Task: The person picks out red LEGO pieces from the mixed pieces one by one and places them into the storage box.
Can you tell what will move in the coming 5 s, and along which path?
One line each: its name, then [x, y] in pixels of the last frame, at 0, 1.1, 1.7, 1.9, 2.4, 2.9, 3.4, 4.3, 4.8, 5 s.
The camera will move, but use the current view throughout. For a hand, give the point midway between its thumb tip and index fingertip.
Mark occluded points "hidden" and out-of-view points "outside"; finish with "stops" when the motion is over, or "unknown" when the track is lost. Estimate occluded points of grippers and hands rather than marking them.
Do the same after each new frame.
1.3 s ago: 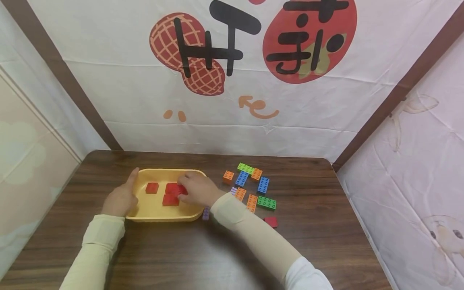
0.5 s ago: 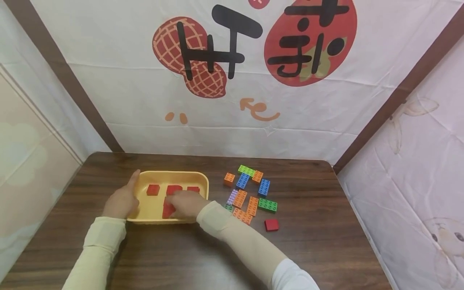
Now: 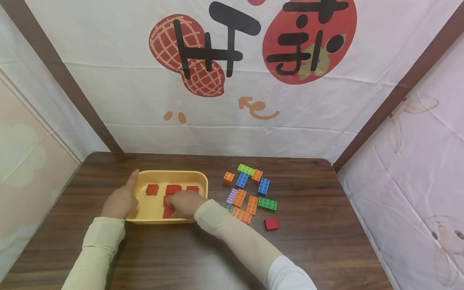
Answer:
red LEGO brick: [271, 224] [271, 224] [271, 224] [271, 224] [271, 224] [275, 222] [271, 215] [221, 192] [204, 190] [194, 192]
right hand: [162, 213] [180, 186] [216, 188] [227, 190] [254, 205] [262, 220] [259, 214] [210, 193] [194, 192] [184, 194]

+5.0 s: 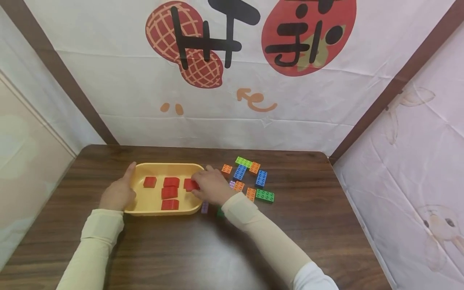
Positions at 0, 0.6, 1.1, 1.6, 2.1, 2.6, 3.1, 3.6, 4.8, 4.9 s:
red LEGO brick: [192, 184] [186, 197] [186, 197] stops
red LEGO brick: [243, 216] [243, 216] [243, 216] [243, 216] [243, 216] [242, 217] [241, 205] [222, 186] [155, 178] [152, 177]
right hand: [182, 187] [178, 197] [176, 196] [198, 188] [230, 208] [231, 218] [230, 207] [209, 187] [145, 183] [142, 183]

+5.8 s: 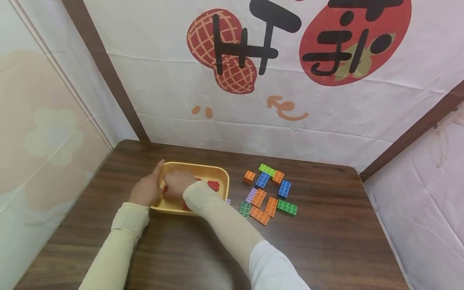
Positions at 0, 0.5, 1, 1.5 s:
right hand: [158, 190] [157, 193] [160, 186] [188, 170]

